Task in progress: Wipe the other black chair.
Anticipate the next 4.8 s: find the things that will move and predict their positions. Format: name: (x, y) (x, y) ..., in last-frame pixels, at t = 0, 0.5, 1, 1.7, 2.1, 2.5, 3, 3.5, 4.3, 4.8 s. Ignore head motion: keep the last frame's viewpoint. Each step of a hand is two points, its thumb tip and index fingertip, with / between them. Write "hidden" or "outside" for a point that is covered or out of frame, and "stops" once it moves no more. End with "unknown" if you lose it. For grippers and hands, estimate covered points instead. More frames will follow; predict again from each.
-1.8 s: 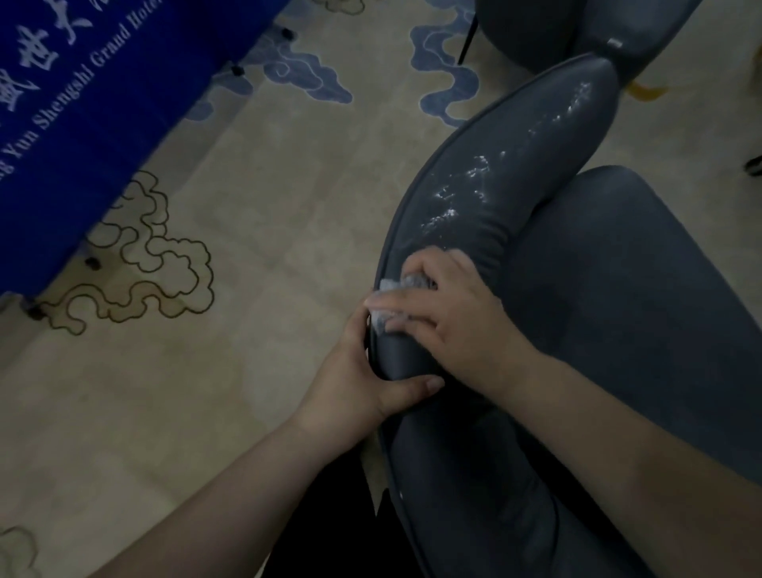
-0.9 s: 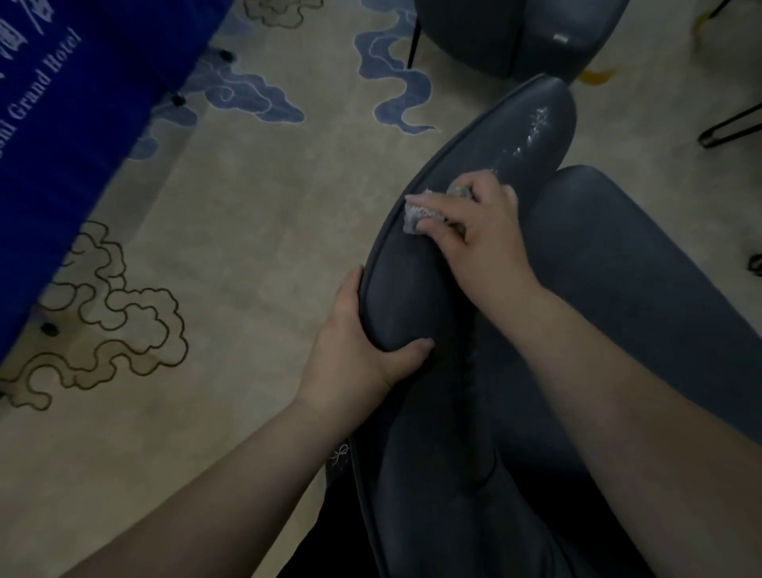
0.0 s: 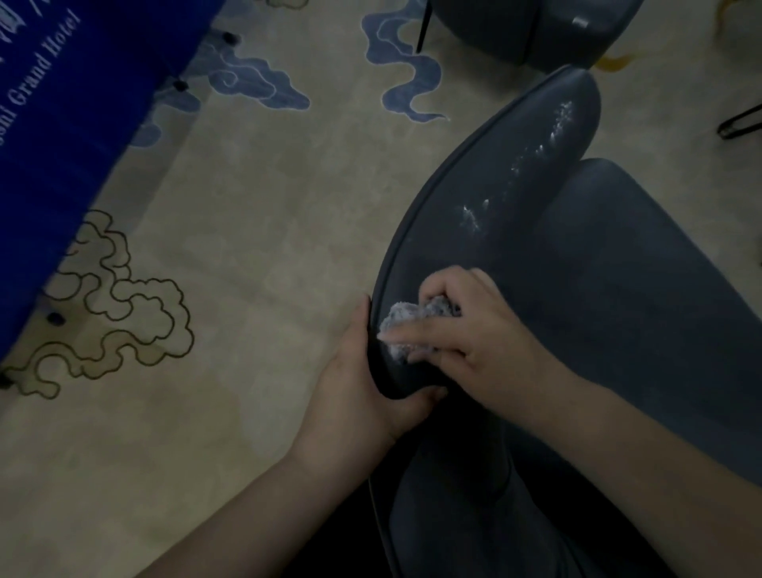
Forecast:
grey patterned rag: (412, 324) (494, 207) (465, 181) (512, 140) (579, 81) (577, 73) (545, 100) (533, 90) (510, 95) (447, 168)
left hand: (445, 396)/(385, 288) (473, 254)/(424, 231) (468, 252)/(403, 224) (469, 234)/(402, 220) (470, 233)/(404, 219) (471, 231)/(404, 219) (468, 232)/(403, 220) (462, 235)/(402, 223) (458, 234)/(398, 224) (464, 236)/(400, 225)
right hand: (407, 340)/(386, 330) (484, 215)/(485, 180) (458, 190)/(451, 164) (503, 151)/(501, 122) (579, 76)/(584, 49) (569, 66)/(573, 42) (531, 97)/(526, 79) (513, 90)/(513, 80) (497, 90)/(494, 76) (436, 175)/(428, 161)

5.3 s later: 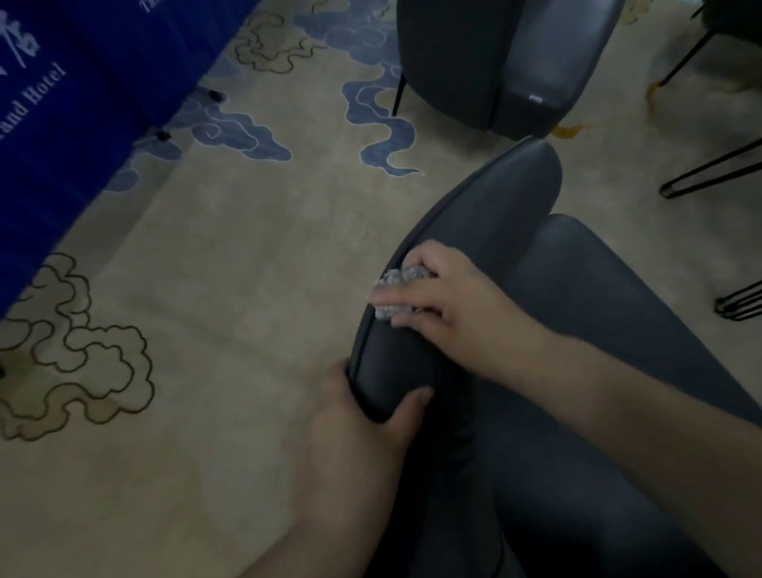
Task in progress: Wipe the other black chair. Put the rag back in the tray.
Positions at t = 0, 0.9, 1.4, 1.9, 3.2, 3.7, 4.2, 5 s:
grey patterned rag: (399, 290) (474, 357) (508, 407) (292, 289) outside outside outside outside
left hand: (431, 388)/(373, 367) (417, 413)/(367, 422) (252, 434)/(236, 360) (54, 295)/(96, 228) outside outside outside outside
right hand: (387, 321)/(369, 300) (462, 359)/(450, 338) (494, 411)/(493, 372) (275, 281)/(294, 256) outside outside outside outside

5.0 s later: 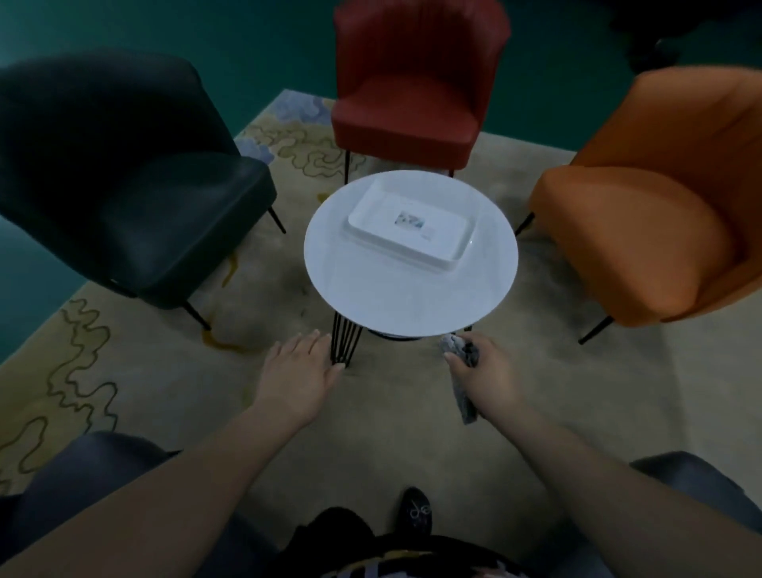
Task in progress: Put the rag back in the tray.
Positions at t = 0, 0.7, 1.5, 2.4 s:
grey patterned rag: (460, 367) (420, 228) (432, 212) (423, 217)
left hand: (341, 358)/(327, 328) (349, 224)/(348, 207) (391, 231)/(395, 198) (392, 236)/(398, 203)
right hand: (448, 352)/(455, 338) (418, 216)/(419, 219) (428, 205)/(438, 200) (419, 213)/(434, 215)

